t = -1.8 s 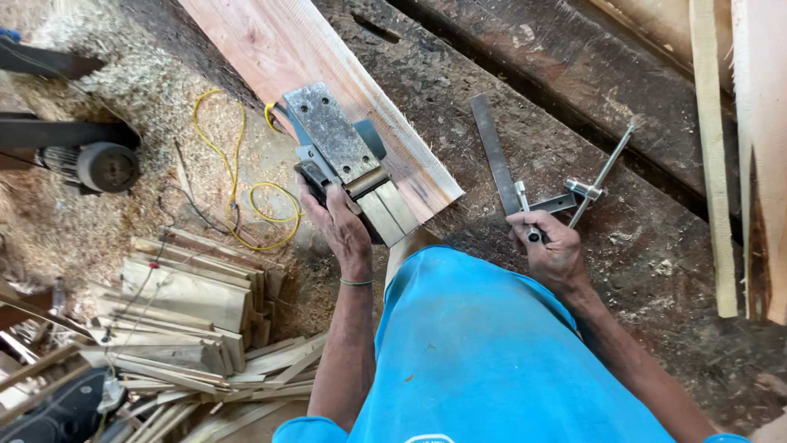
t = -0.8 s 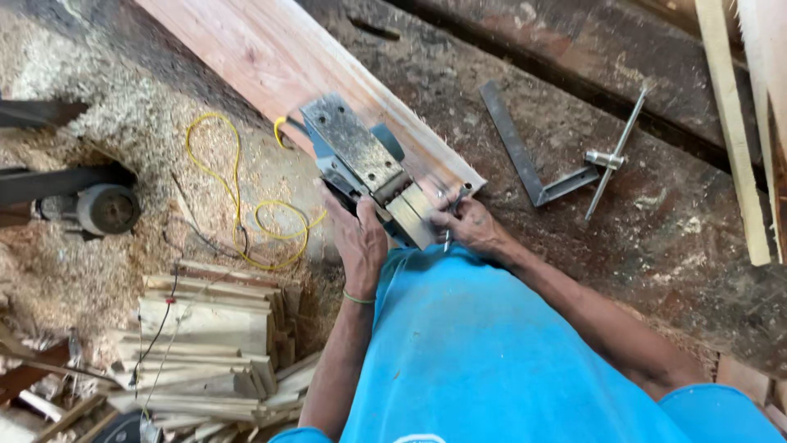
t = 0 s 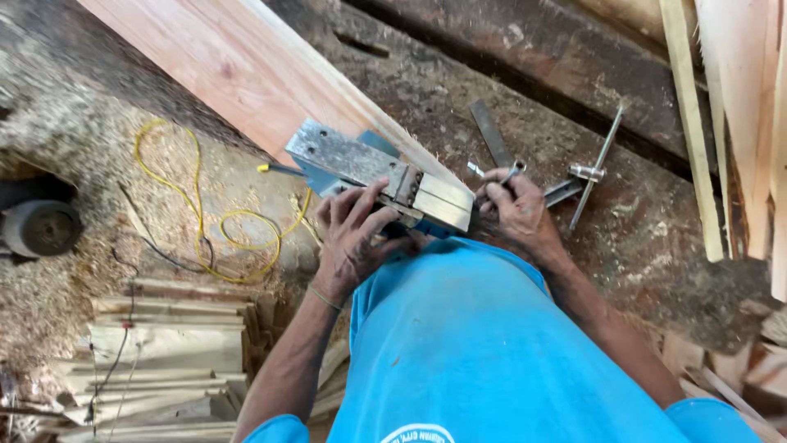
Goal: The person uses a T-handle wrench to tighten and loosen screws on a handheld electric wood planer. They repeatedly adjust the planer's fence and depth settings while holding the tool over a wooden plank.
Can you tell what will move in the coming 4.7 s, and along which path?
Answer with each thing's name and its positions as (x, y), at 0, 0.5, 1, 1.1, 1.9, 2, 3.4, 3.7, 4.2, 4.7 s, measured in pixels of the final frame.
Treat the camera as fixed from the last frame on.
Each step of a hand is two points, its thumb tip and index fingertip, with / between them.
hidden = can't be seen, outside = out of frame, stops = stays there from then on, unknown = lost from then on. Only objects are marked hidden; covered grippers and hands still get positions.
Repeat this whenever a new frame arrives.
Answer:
three-way socket wrench: (498, 178) (486, 166) (439, 156) (438, 156) (456, 157) (451, 162) (430, 167) (435, 162) (450, 178) (447, 178)
left hand: (409, 246)/(396, 212) (407, 242)/(382, 219) (408, 239)/(392, 211) (407, 240)/(392, 211) (409, 246)/(385, 214) (409, 244)/(383, 215) (413, 230)/(397, 211) (432, 239)/(404, 205) (389, 214)/(328, 202) (397, 234)/(341, 207)
right hand: (491, 188)/(485, 184) (487, 168)/(477, 159) (447, 163)/(449, 161) (443, 162)/(442, 162) (437, 181)/(450, 174) (437, 188)/(449, 179) (424, 184)/(420, 174) (430, 187)/(427, 177) (428, 188)/(425, 190) (427, 193)/(431, 196)

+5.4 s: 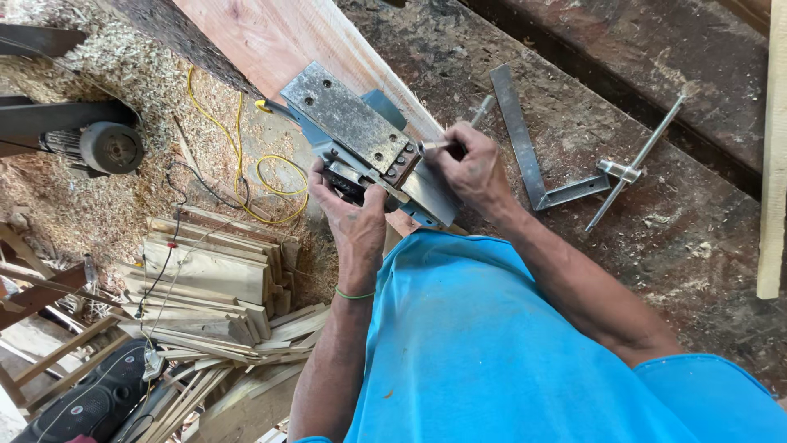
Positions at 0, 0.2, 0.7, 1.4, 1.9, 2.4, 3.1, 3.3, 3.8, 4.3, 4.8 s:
blue electric wood planer: (363, 140) (359, 138) (354, 137) (352, 157) (344, 155) (342, 148) (332, 148) stops
three-way socket wrench: (457, 135) (462, 150) (462, 140) (437, 154) (437, 157) (425, 155) (424, 174) (426, 172) (423, 171) (420, 173) (462, 184)
left hand: (372, 186)/(321, 158) (367, 182)/(319, 158) (371, 191)/(352, 168) (372, 203)/(347, 179) (363, 210)/(305, 193) (363, 203)/(314, 185) (359, 200)/(315, 184) (358, 201)/(315, 184) (364, 200)/(322, 180) (374, 182)/(321, 181) (379, 179)/(313, 181)
right hand: (422, 150)/(436, 150) (425, 162)/(453, 163) (431, 148)/(443, 158) (426, 134)/(423, 141) (412, 176)/(413, 146) (393, 210)/(405, 127) (388, 205)/(401, 129) (387, 202)/(402, 129) (385, 200)/(399, 129) (389, 199)/(394, 134) (466, 186)/(446, 150)

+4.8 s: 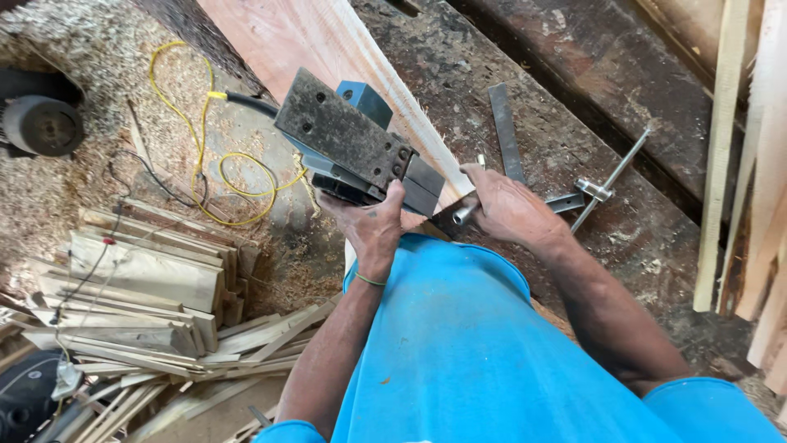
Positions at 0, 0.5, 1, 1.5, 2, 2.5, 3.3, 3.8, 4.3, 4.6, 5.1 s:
three-way socket wrench: (473, 197) (425, 143) (429, 144) (429, 151) (433, 140) (436, 135) (445, 149) (437, 180) (431, 177) (431, 192) (438, 174)
left hand: (396, 181)/(325, 175) (390, 176)/(334, 172) (396, 173)/(337, 169) (396, 174)/(342, 171) (399, 174)/(341, 169) (401, 176)/(344, 171) (400, 176)/(344, 169) (393, 189)/(343, 167) (398, 188)/(352, 170) (401, 189)/(349, 167) (400, 187)/(349, 163)
right hand: (476, 199)/(462, 163) (443, 149)/(425, 138) (445, 147)/(430, 145) (443, 148)/(424, 144) (441, 143)/(438, 131) (441, 133)/(461, 94) (435, 141)/(445, 171) (445, 184)/(440, 172) (437, 187)/(421, 168) (430, 192)/(420, 173) (429, 159)/(448, 166)

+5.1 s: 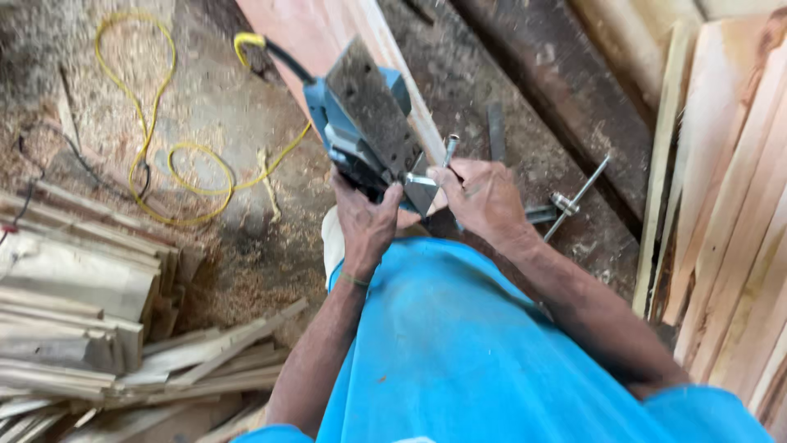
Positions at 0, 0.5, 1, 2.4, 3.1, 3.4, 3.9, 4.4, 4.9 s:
blue electric wood planer: (366, 126) (372, 127) (369, 125) (356, 123) (336, 123) (358, 126) (358, 112) (349, 109) (335, 106)
three-way socket wrench: (443, 181) (445, 186) (443, 190) (440, 186) (422, 127) (433, 172) (445, 158) stops
left hand: (400, 188)/(351, 155) (401, 190)/(345, 155) (397, 190)/(344, 155) (383, 188)/(342, 156) (351, 172)/(313, 148) (353, 145)/(317, 150) (384, 171)/(346, 136) (377, 172)/(334, 149) (380, 183)/(338, 154)
right hand: (439, 165)/(452, 175) (449, 203)/(443, 169) (446, 191)/(449, 166) (441, 158)/(444, 164) (426, 150)/(425, 145) (435, 195)/(439, 187) (452, 198)/(451, 189) (449, 184)/(451, 178) (413, 159)/(414, 151)

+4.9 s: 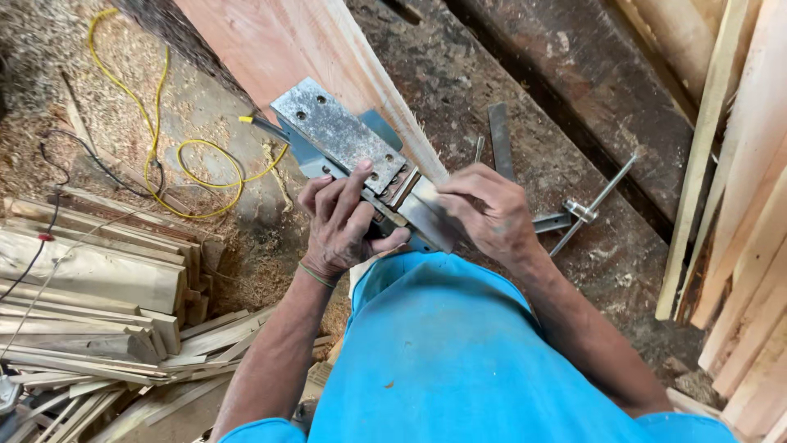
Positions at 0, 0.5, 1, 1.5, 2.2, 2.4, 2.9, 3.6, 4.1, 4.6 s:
three-way socket wrench: (478, 154) (478, 154) (478, 154) (478, 154) (505, 155) (513, 152) (467, 173) (452, 183) (449, 183) (461, 192)
left hand: (412, 231)/(365, 212) (422, 231)/(377, 222) (427, 230)/(380, 222) (426, 231)/(379, 222) (429, 236)/(384, 231) (430, 235)/(385, 232) (434, 234)/(392, 229) (434, 232)/(395, 229) stops
right hand: (444, 205)/(444, 195) (406, 214)/(420, 158) (406, 215)/(418, 160) (431, 198)/(441, 155) (507, 162)/(512, 140) (505, 162)/(516, 136) (457, 188)/(455, 171) (472, 204)/(443, 194) (434, 191)/(428, 169) (450, 205)/(434, 190)

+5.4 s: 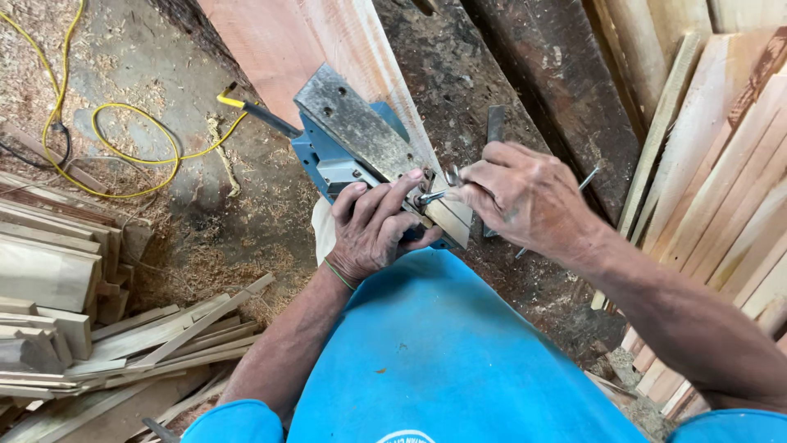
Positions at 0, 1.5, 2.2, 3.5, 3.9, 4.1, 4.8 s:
blue electric wood planer: (371, 151) (371, 154) (380, 150) (398, 186) (388, 186) stops
three-way socket wrench: (450, 188) (473, 161) (518, 138) (529, 297) (525, 306) (523, 311) hidden
metal try square: (494, 129) (494, 129) (494, 129) (494, 129) (494, 129) (500, 266) hidden
left hand: (439, 218)/(407, 218) (439, 219)/(405, 219) (436, 223)/(400, 216) (402, 209)/(368, 186) (395, 216)/(358, 184) (403, 218)/(367, 188) (427, 218)/(399, 203)
right hand: (467, 196)/(474, 182) (457, 156)/(452, 162) (506, 157)/(490, 158) (519, 287)/(533, 287) (521, 238)/(530, 236) (459, 236)/(487, 222) unknown

